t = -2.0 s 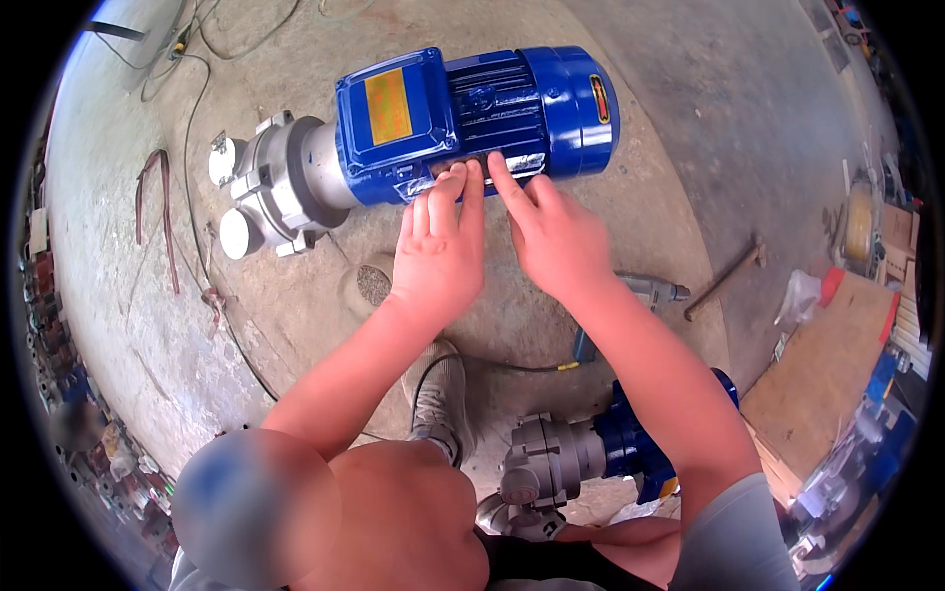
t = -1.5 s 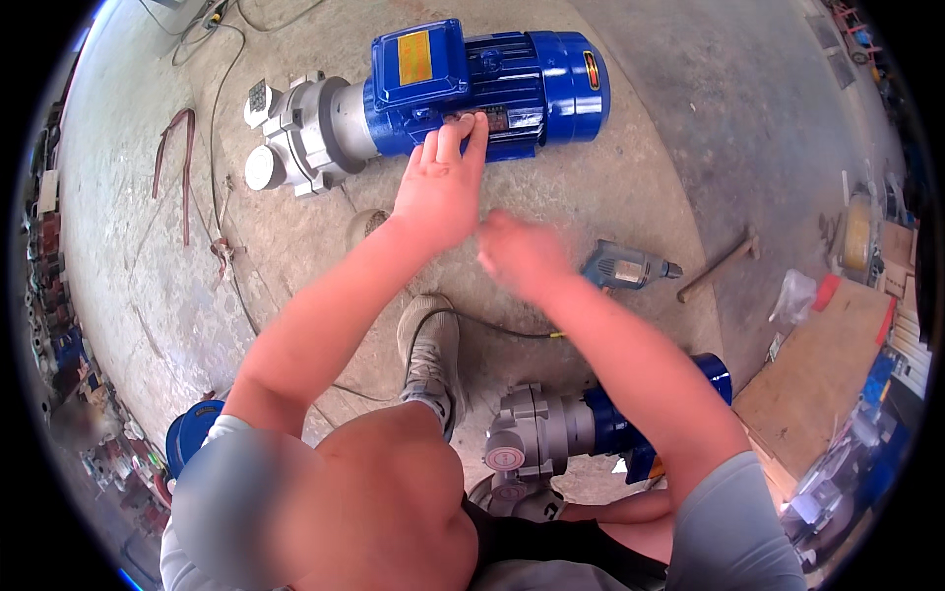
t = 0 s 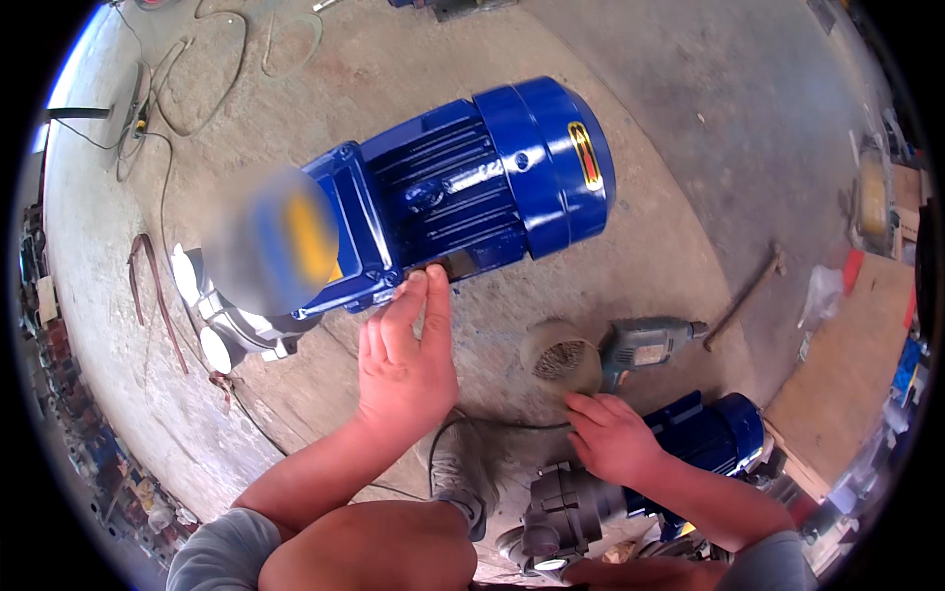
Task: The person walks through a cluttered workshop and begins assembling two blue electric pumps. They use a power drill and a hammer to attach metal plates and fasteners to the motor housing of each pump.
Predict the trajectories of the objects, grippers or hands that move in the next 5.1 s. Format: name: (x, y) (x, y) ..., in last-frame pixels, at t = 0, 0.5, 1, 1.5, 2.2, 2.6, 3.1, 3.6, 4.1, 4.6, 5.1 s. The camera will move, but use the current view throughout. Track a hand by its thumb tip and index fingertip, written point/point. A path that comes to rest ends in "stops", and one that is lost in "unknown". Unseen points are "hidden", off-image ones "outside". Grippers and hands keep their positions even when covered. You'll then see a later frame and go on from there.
wooden-handled hammer: (749, 294) (749, 294) (749, 294) (749, 294) (749, 294) (749, 294) (749, 294) (749, 294) (749, 294) (786, 291) (628, 340)
dark metal nameplate: (442, 269) (440, 251) (432, 251) (434, 245) (436, 248) (443, 248) (442, 245) (442, 249) (424, 249) (430, 258) (441, 248)
left hand: (417, 338)/(430, 271) (428, 326)/(438, 255) (442, 322)/(440, 252) (451, 317)/(443, 249) (455, 320)/(443, 253) (455, 324)/(448, 254) (457, 324)/(449, 256) (453, 326)/(451, 256) (428, 328)/(439, 254) (426, 335)/(436, 263) (439, 327)/(439, 262)
right hand: (575, 441)/(569, 415) (572, 386)/(563, 377) (546, 348)/(544, 347) (546, 343)/(546, 340) (528, 319)/(543, 313) (482, 249)/(493, 241) (479, 244)/(490, 240) (489, 256)/(510, 250) (738, 295)/(741, 311) (776, 290)/(774, 308) (657, 318)/(682, 297)

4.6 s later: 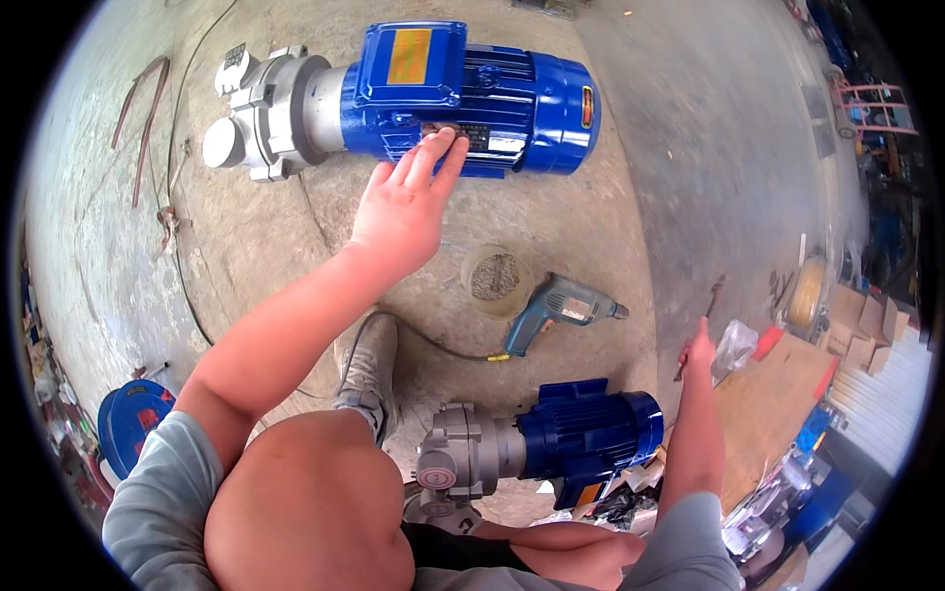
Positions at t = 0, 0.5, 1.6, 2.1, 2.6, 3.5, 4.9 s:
wooden-handled hammer: (707, 315) (590, 230) (538, 210) (530, 190) (602, 231) (662, 296) (662, 296)
blue-gray corded power drill: (564, 303) (564, 303) (564, 303) (564, 303) (564, 303) (564, 303) (466, 312)
left hand: (418, 203)/(461, 141) (430, 200)/(463, 142) (432, 203)/(462, 144) (432, 201)/(460, 143) (435, 203)/(460, 143) (458, 213)/(462, 142) (466, 230)/(473, 153)
right hand: (698, 322)/(692, 337) (605, 256)/(628, 248) (562, 239)/(594, 223) (553, 224)/(587, 212) (605, 261)/(628, 252) (574, 312)/(575, 325) (456, 407)/(487, 348)

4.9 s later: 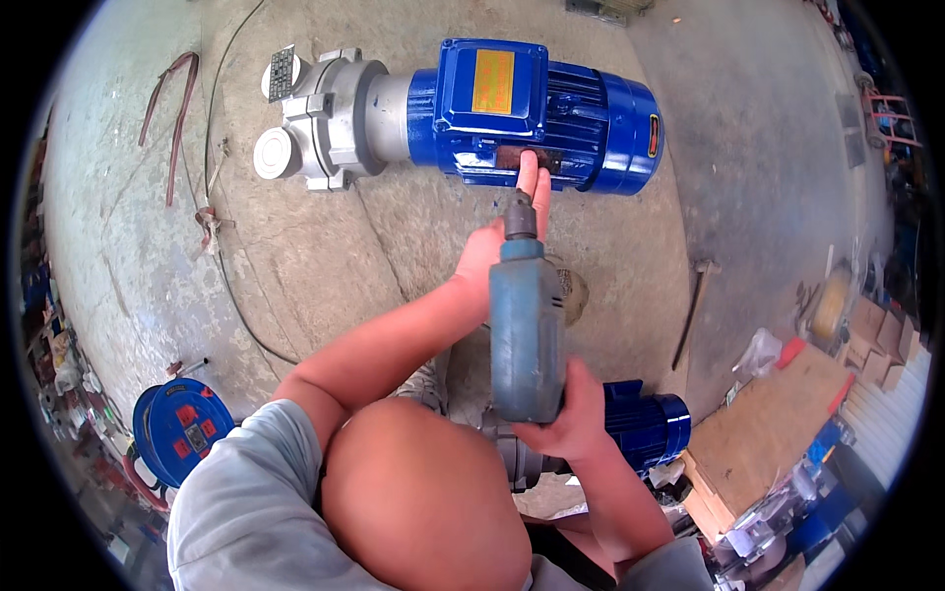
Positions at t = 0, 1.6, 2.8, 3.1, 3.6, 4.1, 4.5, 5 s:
blue-gray corded power drill: (526, 328) (505, 292) stops
dark metal nameplate: (529, 157) (536, 176) hidden hidden hidden hidden hidden hidden
left hand: (526, 246)/(536, 173) (523, 245)/(542, 194) (508, 222)/(538, 195) (511, 225)/(541, 197) (511, 226)/(540, 195) (511, 221)/(540, 194) (513, 226)/(539, 195) (512, 229)/(539, 199)
right hand: (513, 415)/(545, 362) (476, 380)/(512, 342) (469, 386)/(503, 343) (470, 386)/(503, 341) (471, 386)/(502, 343) (470, 382)/(502, 343) (467, 379)/(506, 334) (462, 381)/(512, 333)

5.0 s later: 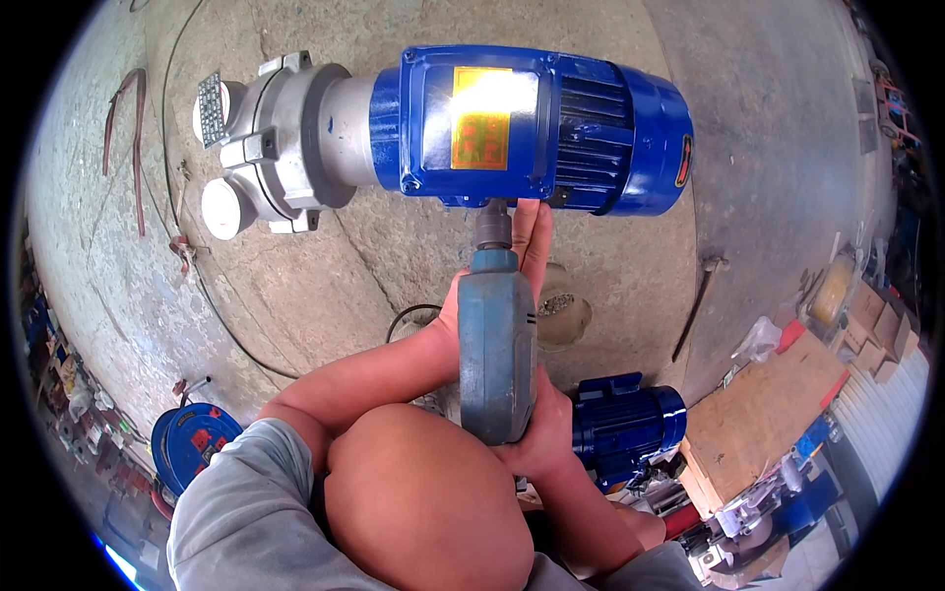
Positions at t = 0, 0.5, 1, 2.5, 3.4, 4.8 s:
blue-gray corded power drill: (495, 340) (506, 335) (682, 313) (656, 277) stops
left hand: (506, 253)/(536, 217) (514, 260)/(530, 203) (515, 267)/(524, 198) (508, 278)/(532, 218) (441, 405)/(429, 397) (493, 314)/(506, 280)
right hand: (460, 427)/(508, 373) (493, 422)/(511, 386) (623, 364)/(665, 340) (566, 265)/(566, 249) (567, 264)/(560, 256) (569, 250)/(551, 189)

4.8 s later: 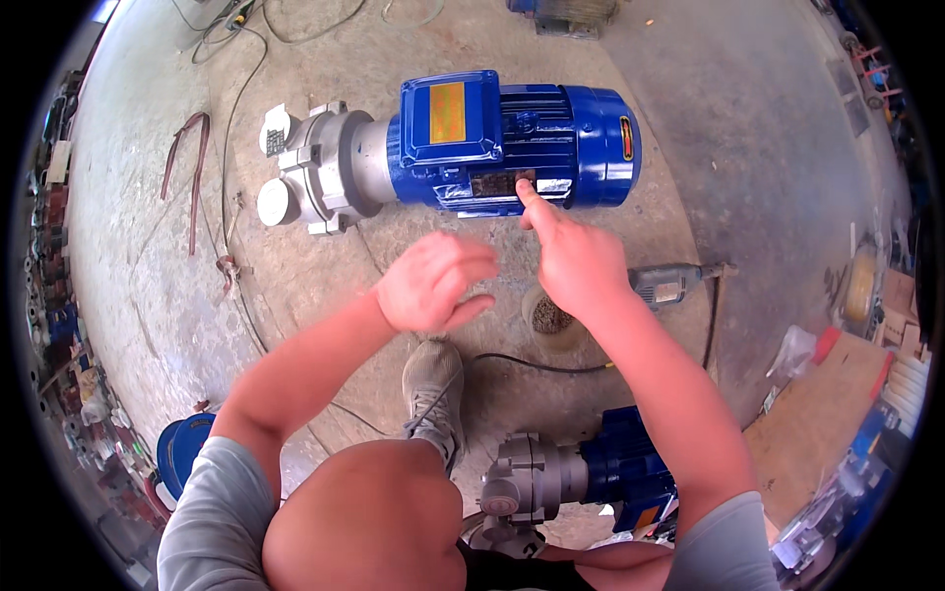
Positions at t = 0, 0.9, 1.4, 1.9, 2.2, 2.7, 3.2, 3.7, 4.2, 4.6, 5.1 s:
left hand: (487, 295)/(492, 255) (502, 254)/(516, 213) (517, 260)/(532, 207) (519, 260)/(531, 211) (531, 306)/(533, 273) (507, 289)/(507, 253) (509, 259)/(510, 235) (502, 255)/(504, 224) (497, 253)/(499, 226) (496, 254)/(501, 180) (506, 249)/(492, 175)
right hand: (552, 240)/(527, 187) (565, 327)/(561, 322) (554, 299)/(552, 301) (549, 297)/(552, 301) (546, 307)/(551, 308) (550, 273)/(553, 272) (492, 194)/(499, 189) (489, 188)/(494, 184) (485, 189)/(496, 187) (650, 252)/(663, 252) (705, 335)/(721, 331)

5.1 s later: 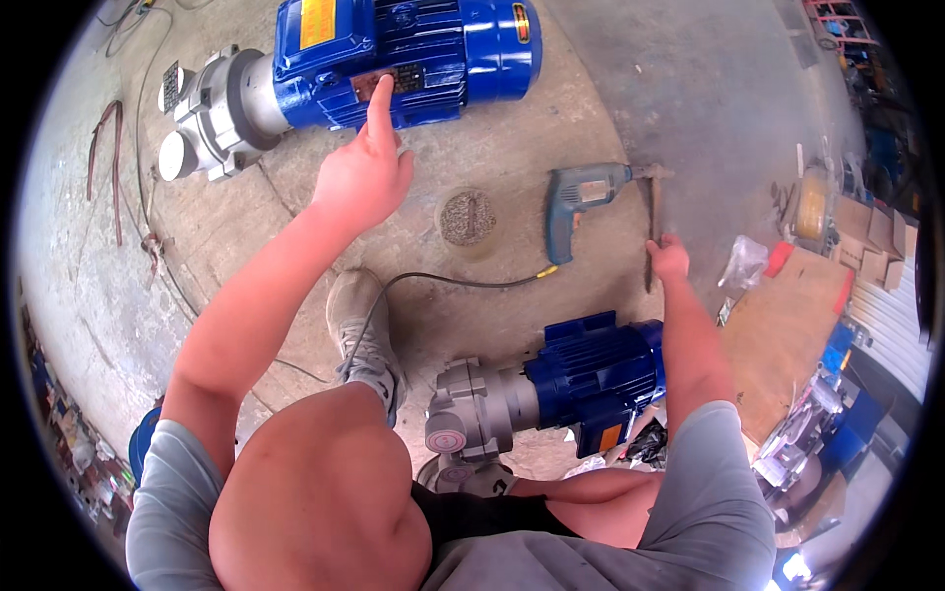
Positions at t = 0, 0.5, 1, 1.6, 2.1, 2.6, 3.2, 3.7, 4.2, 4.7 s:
wooden-handled hammer: (654, 219) (700, 195) (429, 141) (417, 131) (427, 134) (559, 248) (568, 310) (571, 306) (556, 290) (507, 255)
left hand: (405, 158)/(381, 83) (418, 154)/(390, 85) (407, 155)/(402, 87) (397, 146)/(401, 81) (395, 156)/(404, 91) (437, 209)/(455, 179) (468, 243)/(472, 237) (462, 250)/(477, 239) (354, 146)/(362, 133) (362, 128)/(367, 116)
right hand: (647, 243)/(664, 239) (695, 232)/(702, 226) (486, 158)/(501, 125) (474, 143)/(489, 113) (479, 146)/(493, 117) (595, 266)/(613, 237) (603, 329)/(621, 307) (605, 331)/(623, 311) (583, 309)/(605, 287) (546, 273)/(569, 245)

